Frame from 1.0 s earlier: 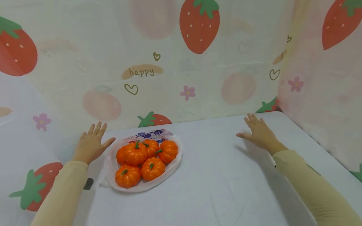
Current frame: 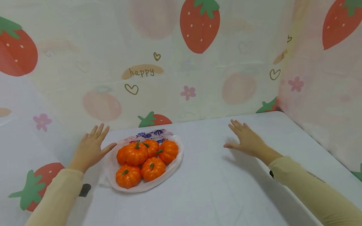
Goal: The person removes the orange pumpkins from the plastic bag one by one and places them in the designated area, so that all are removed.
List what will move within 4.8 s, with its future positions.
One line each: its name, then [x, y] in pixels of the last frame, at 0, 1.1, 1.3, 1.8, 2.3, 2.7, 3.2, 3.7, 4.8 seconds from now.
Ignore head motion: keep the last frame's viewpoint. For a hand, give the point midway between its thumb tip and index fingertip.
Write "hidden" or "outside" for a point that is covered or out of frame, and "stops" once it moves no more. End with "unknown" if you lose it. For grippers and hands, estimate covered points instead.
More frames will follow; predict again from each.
left hand: [115, 135] [111, 145] [111, 146] [111, 146] [110, 148] [109, 147] [111, 147] [113, 148] [113, 149]
right hand: [222, 134] [207, 145] [204, 146] [196, 146] [188, 144] [183, 145] [176, 145] [169, 145] [164, 147]

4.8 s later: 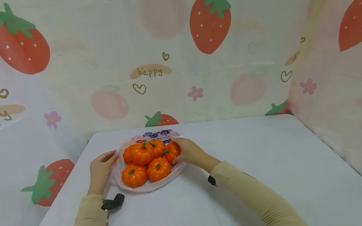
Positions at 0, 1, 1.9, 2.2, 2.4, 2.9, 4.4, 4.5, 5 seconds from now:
small orange pumpkin: [173, 152] [178, 148] [199, 145] [207, 143] [210, 143] [217, 144] [215, 149] stops
right hand: [170, 148] [176, 145] [197, 142] [204, 140] [208, 139] [214, 139] [212, 143] [213, 143] [215, 145]

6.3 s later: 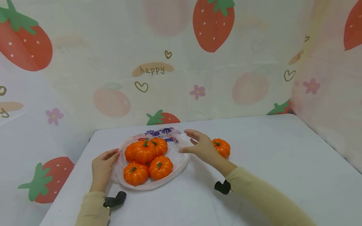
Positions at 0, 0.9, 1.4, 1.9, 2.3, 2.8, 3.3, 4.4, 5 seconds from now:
orange pumpkin with long stem: [144, 152] [144, 152] [144, 152] [144, 152] [145, 152] [150, 149] [162, 147] [185, 155] [196, 157]
right hand: [179, 138] [154, 144] [148, 145] [146, 145] [145, 146] [151, 144] [164, 142] [185, 150] [196, 152]

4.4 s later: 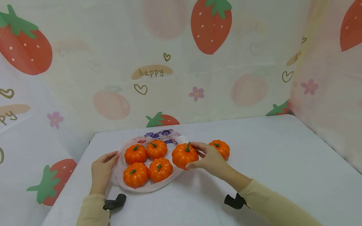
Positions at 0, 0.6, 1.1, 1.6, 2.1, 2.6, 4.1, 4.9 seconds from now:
orange pumpkin with long stem: [185, 156] [195, 158] [208, 158] [218, 160] [233, 159] [245, 153] [252, 146] [249, 147]
right hand: [185, 151] [195, 154] [207, 153] [217, 154] [230, 153] [241, 148] [247, 142] [244, 142]

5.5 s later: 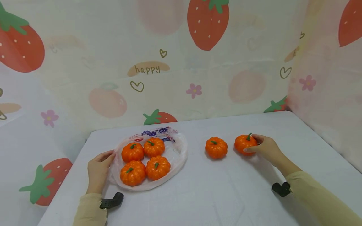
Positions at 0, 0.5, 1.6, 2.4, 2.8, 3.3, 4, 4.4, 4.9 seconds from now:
small orange pumpkin: [158, 168] [158, 168] [158, 168] [158, 168] [158, 168] [158, 168] [158, 168] [158, 167] [162, 160]
right hand: [241, 140] [244, 139] [203, 149] [176, 158] [168, 157] [159, 158] [156, 158] [155, 160] [161, 154]

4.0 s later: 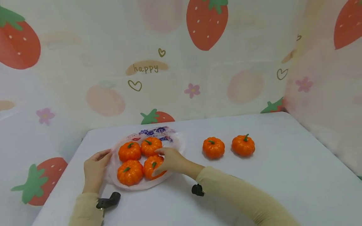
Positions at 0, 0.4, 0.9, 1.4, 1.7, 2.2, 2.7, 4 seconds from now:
small orange pumpkin: [155, 168] [155, 167] [160, 160] [184, 159] [197, 161] [224, 162] [247, 161] [276, 145]
right hand: [153, 158] [153, 160] [158, 153] [181, 153] [193, 154] [219, 156] [240, 154] [270, 138]

